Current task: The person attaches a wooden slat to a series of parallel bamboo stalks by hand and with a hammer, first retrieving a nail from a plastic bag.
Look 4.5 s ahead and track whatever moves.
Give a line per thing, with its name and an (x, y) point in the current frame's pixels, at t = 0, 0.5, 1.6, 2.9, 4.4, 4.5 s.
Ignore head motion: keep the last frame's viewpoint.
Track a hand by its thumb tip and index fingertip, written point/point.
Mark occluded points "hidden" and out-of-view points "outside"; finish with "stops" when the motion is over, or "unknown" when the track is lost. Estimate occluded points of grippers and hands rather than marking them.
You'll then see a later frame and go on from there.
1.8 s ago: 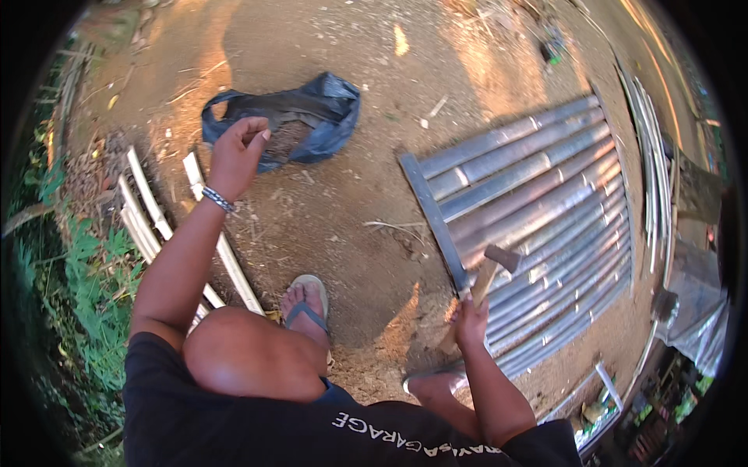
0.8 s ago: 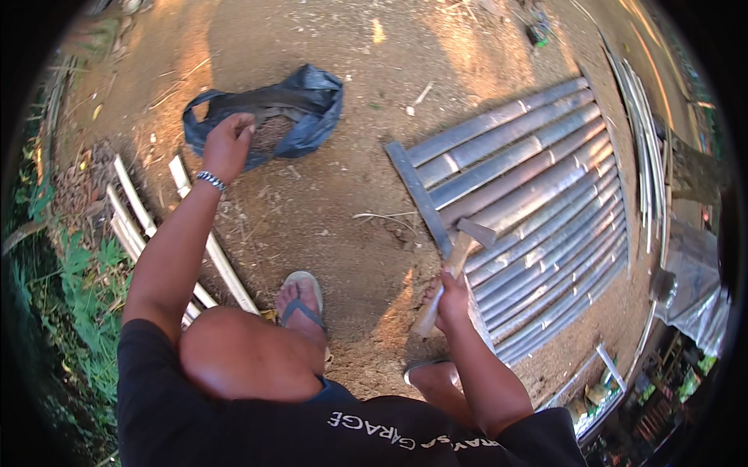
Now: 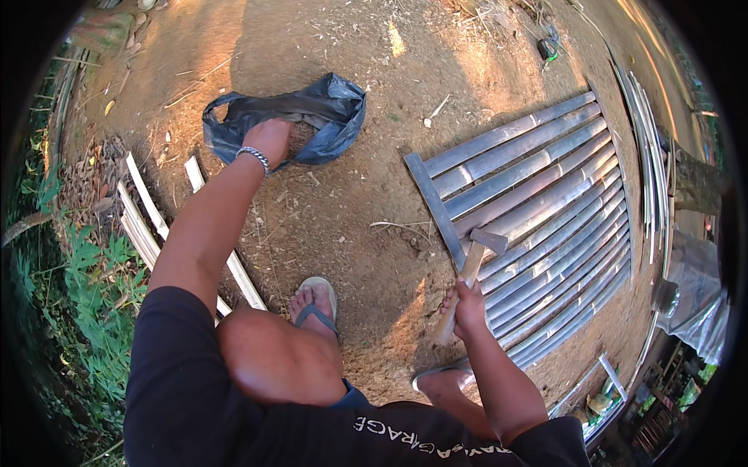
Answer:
small metal nail: hidden hidden (438, 216) hidden (450, 236) (450, 236)
left hand: (283, 137)/(286, 136) (276, 133)/(281, 124) (440, 216)/(443, 213) (462, 195)/(458, 194) (447, 237)/(442, 235) (447, 238)/(442, 235)

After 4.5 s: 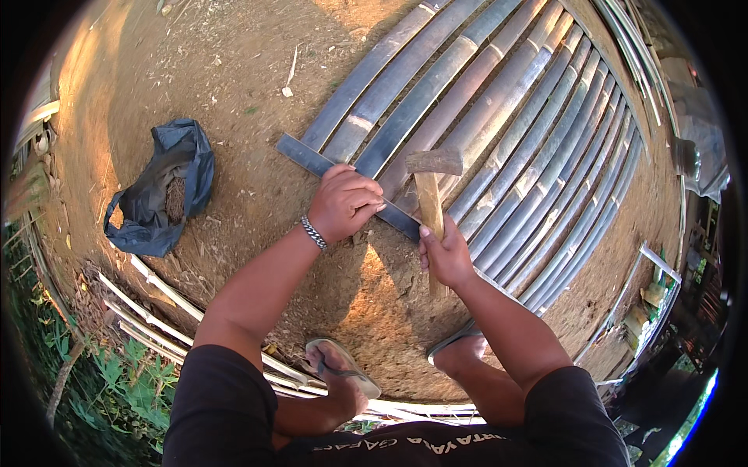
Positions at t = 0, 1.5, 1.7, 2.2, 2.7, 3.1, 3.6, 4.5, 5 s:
wooden-handled hammer: (431, 207) (422, 240) (432, 215) (430, 208) (431, 208) (431, 208) (422, 244) (416, 241) (441, 262)
left hand: (380, 204)/(372, 205) (376, 205)/(372, 205) (373, 201)/(373, 202) (383, 166)/(370, 117) (388, 194)/(410, 186) (387, 186)/(403, 180) (388, 182)/(410, 170) (388, 178)/(413, 171) (382, 178)/(410, 170)
right hand: (421, 228)/(423, 222) (424, 269)/(433, 241) (423, 243)/(434, 219) (420, 231)/(424, 226) (420, 232)/(422, 224) (420, 231)/(423, 224) (425, 276)/(431, 249) (421, 274)/(426, 245) (422, 277)/(436, 247)

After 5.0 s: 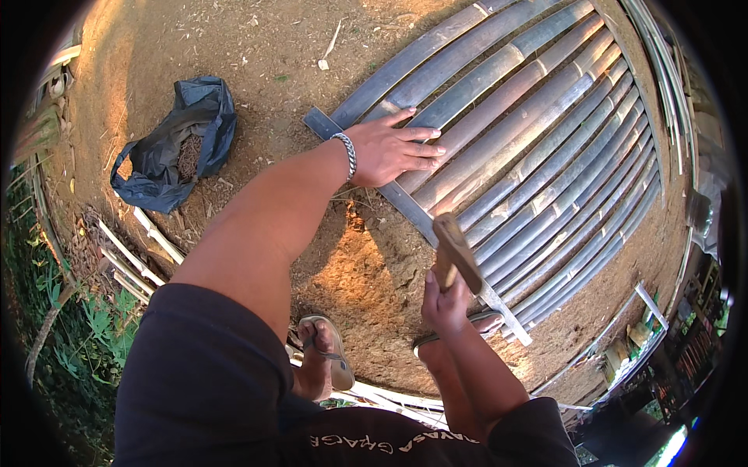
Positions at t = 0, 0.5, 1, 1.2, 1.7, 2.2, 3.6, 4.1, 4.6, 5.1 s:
wooden-handled hammer: (448, 263) (422, 238) (433, 264) (428, 236) (449, 285) (414, 235) (436, 235) (480, 229) (475, 224) (457, 213)
left hand: (403, 169)/(433, 166) (403, 165)/(432, 166) (405, 167)/(432, 167) (404, 162)/(430, 161) (408, 167)/(433, 167) (404, 166)/(430, 163) (406, 165)/(437, 158) (404, 166)/(431, 157) (399, 160)/(428, 139) (393, 134)/(398, 101)
right hand: (427, 274)/(446, 248) (419, 271)/(431, 244) (418, 267)/(433, 239) (427, 269)/(440, 241) (422, 271)/(431, 251) (418, 266)/(429, 249) (430, 263)/(441, 248) (453, 244)/(464, 244) (446, 242)/(465, 240) (440, 236)/(457, 232)

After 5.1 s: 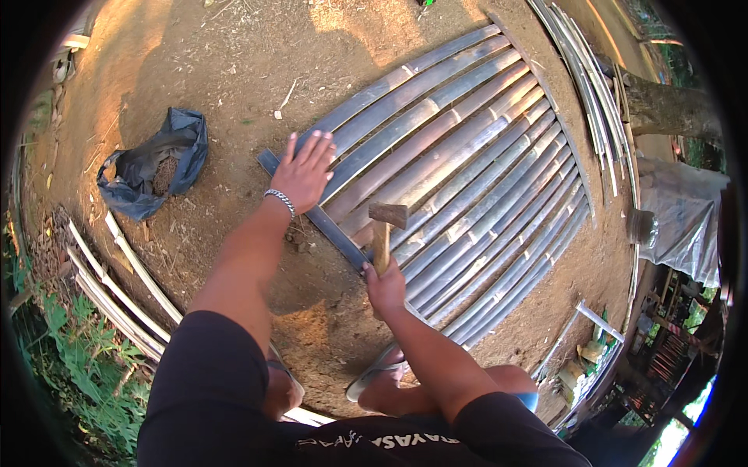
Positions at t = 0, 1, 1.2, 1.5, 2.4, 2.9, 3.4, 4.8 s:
wooden-handled hammer: (381, 244) (401, 244) (395, 244) (400, 244) (398, 235) (389, 233) (397, 239) (372, 258)
small metal nail: hidden hidden hidden hidden hidden hidden (325, 228) (341, 236)
left hand: (328, 175)/(334, 147) (152, 176)/(152, 171) (167, 171)/(166, 167) (168, 169)/(168, 165) (162, 176)/(161, 176) (204, 179)/(203, 177) (329, 230)/(328, 226) (337, 241)/(337, 239)
right hand: (366, 263)/(382, 261) (384, 258)/(395, 257) (378, 259)/(393, 256) (382, 261)/(398, 258) (380, 255)/(395, 251) (372, 254)/(387, 253) (376, 255)/(386, 253) (355, 268)/(360, 270)

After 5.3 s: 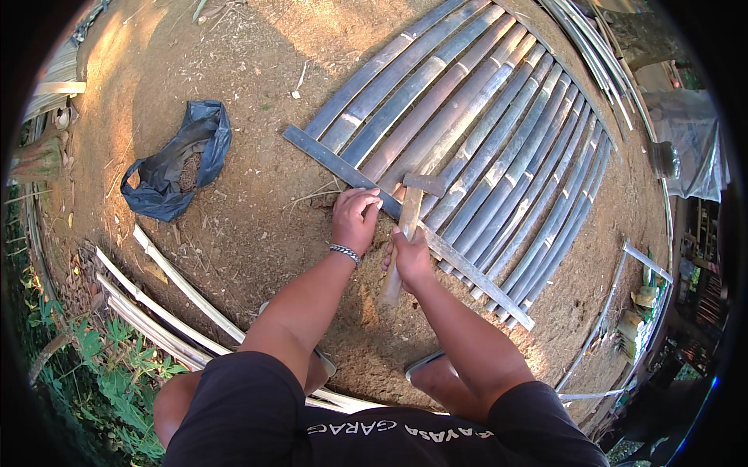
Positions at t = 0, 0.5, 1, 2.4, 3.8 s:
wooden-handled hammer: (409, 218) (403, 221) (400, 221) (392, 219) (413, 230)
right hand: (394, 228)/(398, 234) (387, 232)/(391, 237) (387, 228)/(389, 233) (381, 229)/(384, 234) (401, 255)/(406, 254)

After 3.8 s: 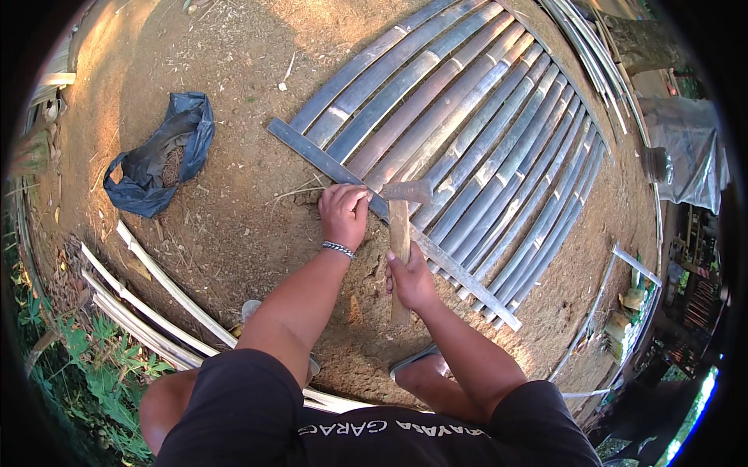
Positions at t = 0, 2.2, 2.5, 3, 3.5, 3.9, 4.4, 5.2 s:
wooden-handled hammer: (400, 229) (404, 216) (408, 222) (415, 234) (393, 226) (394, 230) (426, 258) (383, 236)
left hand: (365, 198)/(364, 194) (347, 147)/(342, 124) stops
right hand: (387, 254)/(393, 254) (410, 244)/(416, 217) (421, 249)/(419, 221) (414, 255)/(413, 226) (408, 257)/(407, 233) (397, 258)/(406, 243) (394, 263)/(405, 248) (374, 264)/(383, 258)

